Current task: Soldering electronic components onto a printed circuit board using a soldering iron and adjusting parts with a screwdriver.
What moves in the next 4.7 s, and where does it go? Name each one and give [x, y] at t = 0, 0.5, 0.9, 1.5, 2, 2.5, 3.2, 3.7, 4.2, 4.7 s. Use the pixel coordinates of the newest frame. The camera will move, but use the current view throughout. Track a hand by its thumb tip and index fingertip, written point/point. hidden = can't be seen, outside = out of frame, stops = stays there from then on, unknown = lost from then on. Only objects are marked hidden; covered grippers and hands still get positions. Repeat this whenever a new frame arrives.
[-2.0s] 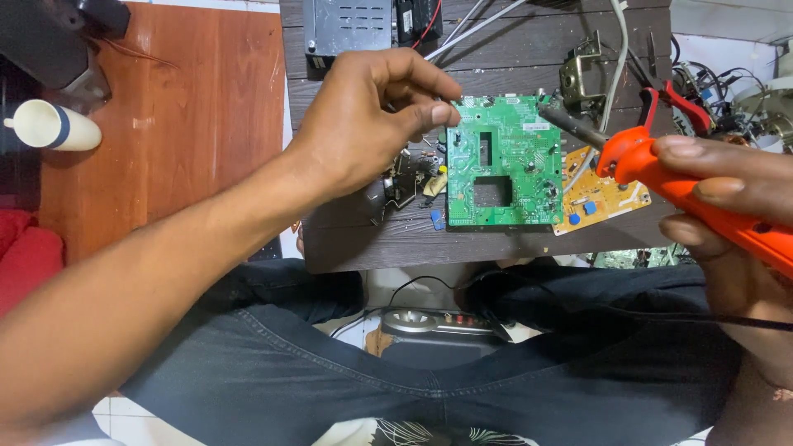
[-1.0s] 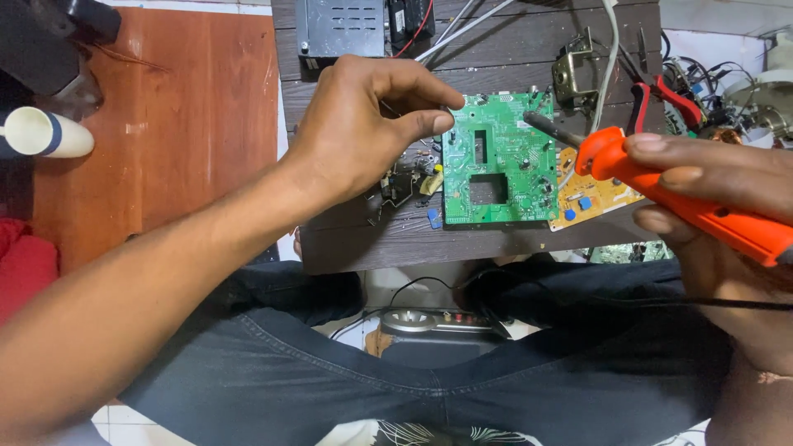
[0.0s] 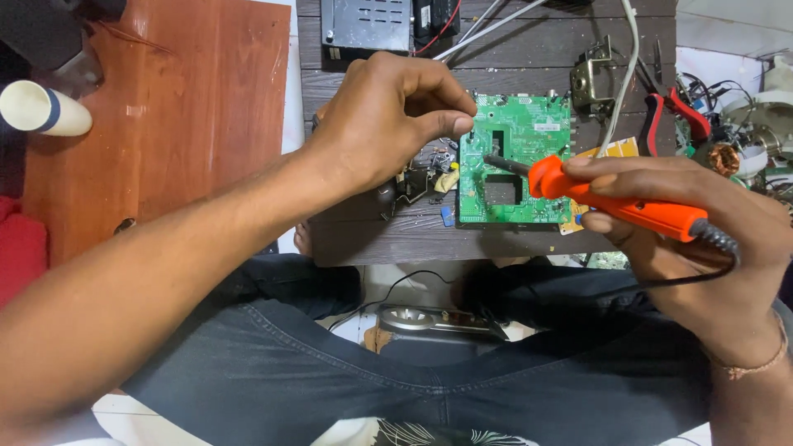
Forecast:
orange soldering iron: [595, 196] [562, 193] [553, 193] [550, 191] [544, 190] [545, 190] [553, 190] [558, 188] [551, 185] [555, 179]
left hand: [475, 123]/[475, 116] [456, 128]/[462, 113] [442, 132]/[451, 127] [444, 149]/[446, 143] [443, 153]/[442, 151] [445, 156]/[442, 152] [448, 160]/[455, 153] [453, 162]/[457, 155] [453, 162]/[454, 160] [445, 155]/[448, 169]
right hand: [606, 203]/[602, 189] [553, 216]/[565, 190] [553, 206]/[561, 188] [547, 203]/[558, 190] [540, 213]/[551, 191] [541, 212]/[551, 190] [557, 201]/[560, 181] [554, 206]/[567, 187] [546, 199]/[558, 183] [554, 189]/[569, 169]

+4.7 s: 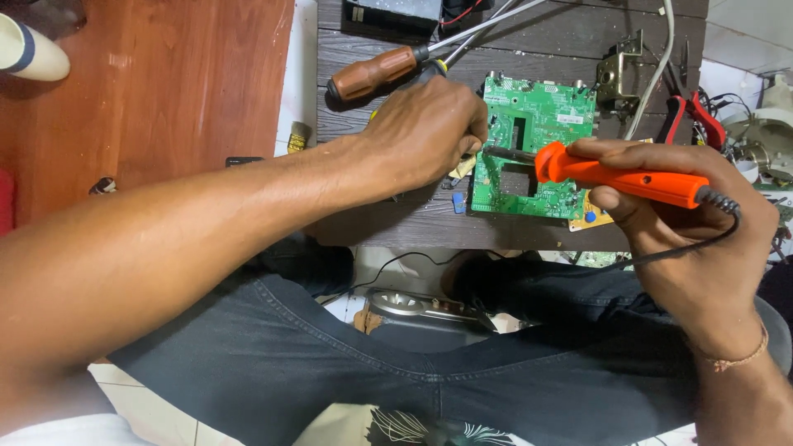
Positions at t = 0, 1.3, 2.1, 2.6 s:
orange soldering iron: [596, 173] [597, 171] [635, 163] [641, 164]
right hand: [593, 184]/[614, 164] [596, 180]/[612, 157] [634, 171]/[655, 145] [640, 169]/[660, 141]

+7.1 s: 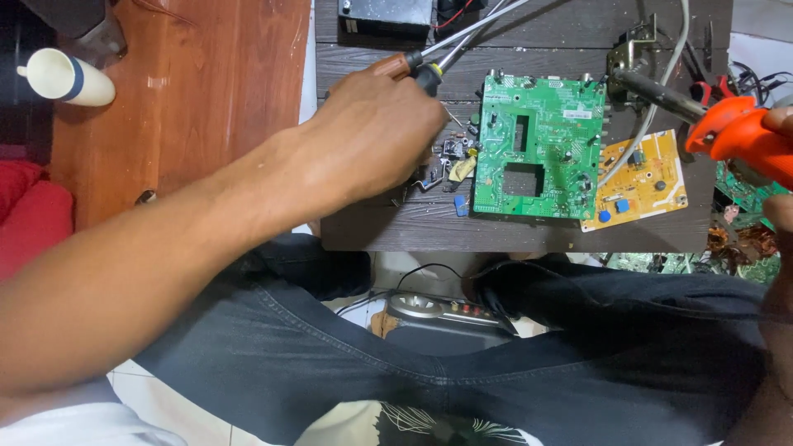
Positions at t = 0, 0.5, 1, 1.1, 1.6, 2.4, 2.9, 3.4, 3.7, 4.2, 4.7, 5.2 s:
orange soldering iron: hidden hidden hidden [748, 151] [732, 159] [666, 182] [646, 178] [639, 180] [632, 181] [627, 181] [629, 181] [637, 182]
left hand: [412, 152]/[407, 147] [390, 172]/[395, 172] [394, 163]/[401, 169] [399, 170]/[401, 169] [398, 167]/[408, 171] [398, 151]/[416, 165] [404, 157]/[419, 174] [415, 154]/[444, 159] [424, 146]/[443, 156] [452, 149]/[450, 159] [488, 150]/[484, 143] [471, 136]/[494, 145]

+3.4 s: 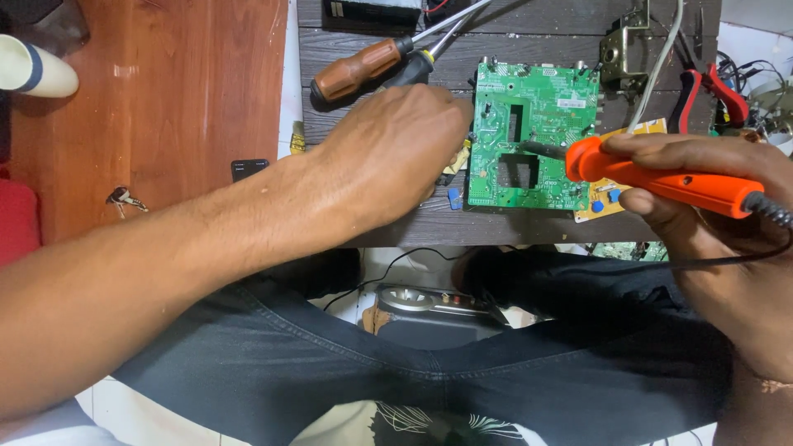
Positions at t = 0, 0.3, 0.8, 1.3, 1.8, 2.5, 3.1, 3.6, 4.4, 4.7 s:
orange soldering iron: [638, 172] [630, 174] [626, 174] [627, 173] [635, 174] [662, 171] [676, 178] [678, 180] [659, 180] [642, 179]
left hand: [404, 147]/[435, 152] [414, 138]/[434, 149] [442, 141]/[441, 152] [480, 142]/[476, 135] [461, 127]/[485, 137] [483, 134]/[480, 143] [489, 130]/[493, 143] [488, 129]/[494, 142] [485, 125]/[491, 144] [477, 127]/[487, 141]
right hand: [634, 180]/[649, 155] [624, 187]/[640, 157] [621, 184]/[634, 157] [620, 183]/[636, 158] [628, 177]/[645, 158] [661, 176]/[667, 150] [671, 188]/[688, 161] [670, 190]/[691, 161] [654, 189]/[671, 161] [639, 189]/[650, 161]

